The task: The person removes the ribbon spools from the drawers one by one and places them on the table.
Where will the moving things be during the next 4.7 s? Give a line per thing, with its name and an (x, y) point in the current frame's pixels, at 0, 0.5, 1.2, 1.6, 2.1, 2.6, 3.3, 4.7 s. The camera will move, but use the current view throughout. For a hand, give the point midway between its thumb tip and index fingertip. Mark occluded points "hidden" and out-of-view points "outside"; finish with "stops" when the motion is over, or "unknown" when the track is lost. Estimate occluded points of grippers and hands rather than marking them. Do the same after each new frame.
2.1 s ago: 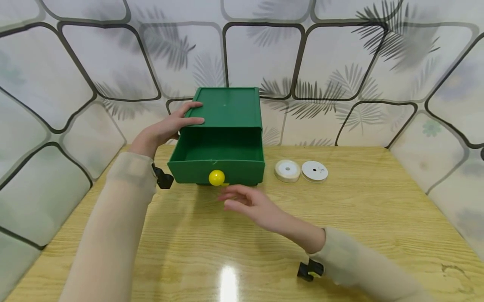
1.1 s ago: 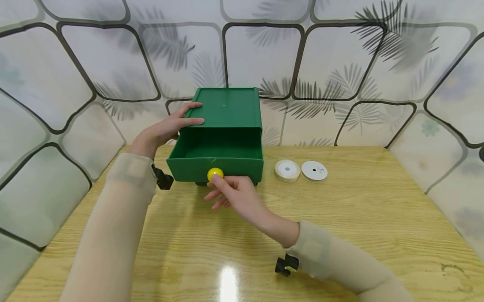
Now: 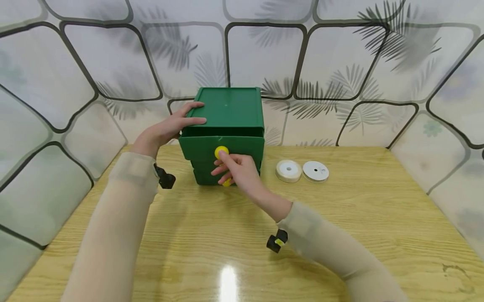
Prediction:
green drawer with yellow knob: (212, 165) (212, 165) (212, 165) (212, 165) (225, 160) (225, 160) (224, 169) (220, 194)
right hand: (217, 159) (217, 149) (222, 161) (223, 175) (222, 164) (222, 166) (222, 180) (217, 210)

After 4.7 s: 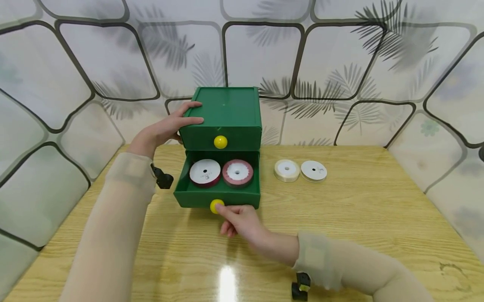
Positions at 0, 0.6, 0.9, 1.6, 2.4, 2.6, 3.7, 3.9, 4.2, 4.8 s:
right hand: (215, 210) (213, 216) (219, 216) (246, 195) (215, 174) (205, 176) (202, 177) stops

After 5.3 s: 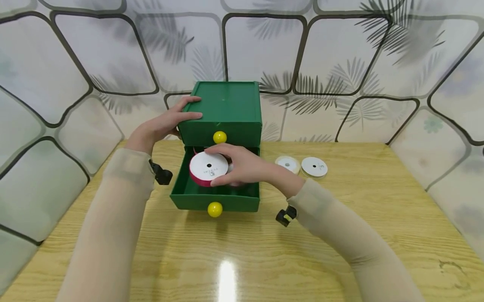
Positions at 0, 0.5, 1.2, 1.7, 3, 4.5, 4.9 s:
red ribbon spool: (209, 168) (225, 161) (274, 166) (314, 172) (347, 168) (342, 168) (342, 168)
right hand: (207, 167) (225, 162) (275, 167) (313, 172) (346, 166) (321, 162) (292, 166)

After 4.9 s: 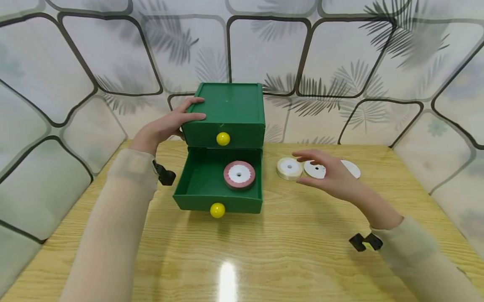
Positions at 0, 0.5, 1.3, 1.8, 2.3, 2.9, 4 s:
pink ribbon spool: (240, 174) (240, 174) (240, 174) (236, 175) (225, 177) (219, 179) (219, 179)
right hand: (295, 168) (261, 169) (231, 175) (228, 178) (219, 181) stops

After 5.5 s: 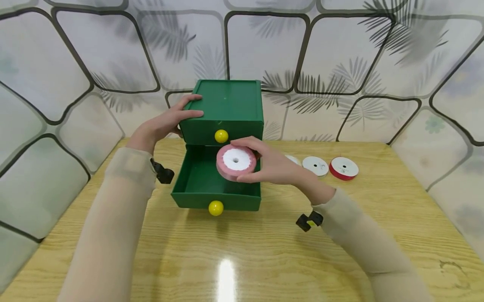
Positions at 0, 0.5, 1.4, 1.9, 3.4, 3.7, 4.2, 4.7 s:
pink ribbon spool: (236, 162) (274, 167) (297, 184) (295, 189) stops
right hand: (234, 163) (272, 167) (295, 183) (293, 187) (294, 183) (287, 191) (261, 221) (233, 224)

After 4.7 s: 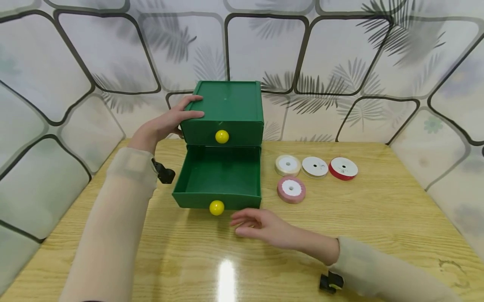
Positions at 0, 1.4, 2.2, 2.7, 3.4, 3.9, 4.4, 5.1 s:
green drawer with yellow knob: (218, 194) (218, 192) (223, 167) (224, 158) stops
right hand: (233, 224) (211, 210) (217, 178) (219, 167) (219, 162) (218, 178) (222, 182) (221, 182)

